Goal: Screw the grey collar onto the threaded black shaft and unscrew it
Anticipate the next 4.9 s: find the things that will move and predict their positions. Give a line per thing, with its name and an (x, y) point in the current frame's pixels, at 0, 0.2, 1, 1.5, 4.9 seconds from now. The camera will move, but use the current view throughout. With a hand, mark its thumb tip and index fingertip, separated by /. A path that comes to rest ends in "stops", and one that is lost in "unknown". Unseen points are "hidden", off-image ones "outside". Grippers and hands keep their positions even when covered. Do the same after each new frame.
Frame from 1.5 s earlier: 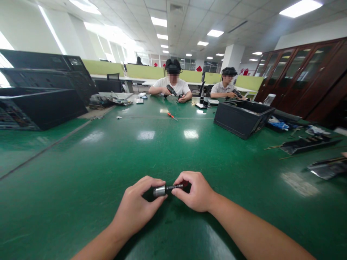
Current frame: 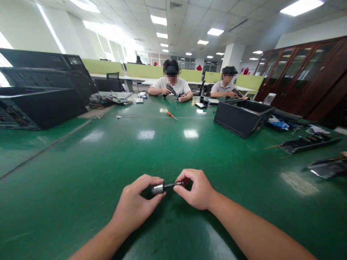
right hand: (175, 188)/(177, 187) (176, 188)/(177, 187) (177, 187)/(178, 187) (177, 186)/(179, 186) (177, 166)/(181, 194)

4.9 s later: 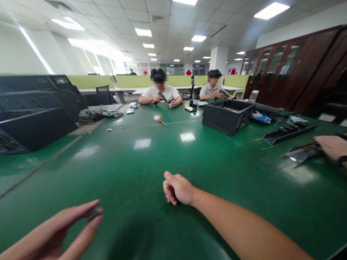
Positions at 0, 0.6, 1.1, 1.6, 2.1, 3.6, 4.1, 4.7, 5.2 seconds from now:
grey cylindrical collar: hidden hidden hidden (130, 200) (155, 189) stops
right hand: (163, 171)/(169, 196) (159, 175)/(166, 197) (158, 176)/(166, 198) (160, 199)/(156, 183) (167, 193)/(161, 183) (161, 191)/(159, 188) stops

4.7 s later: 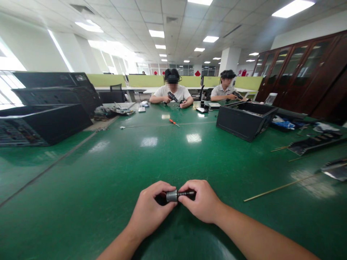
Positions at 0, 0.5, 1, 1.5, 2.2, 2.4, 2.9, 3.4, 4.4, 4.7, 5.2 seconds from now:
left hand: (174, 199)/(176, 193) (174, 198)/(176, 192) (174, 197)/(176, 192) (174, 197)/(177, 192) (175, 196)/(177, 189) (175, 196)/(177, 187) stops
right hand: (181, 198)/(179, 197) (181, 198)/(180, 197) (182, 197)/(181, 196) (182, 197)/(182, 196) (182, 195)/(182, 193) (183, 194)/(182, 192) stops

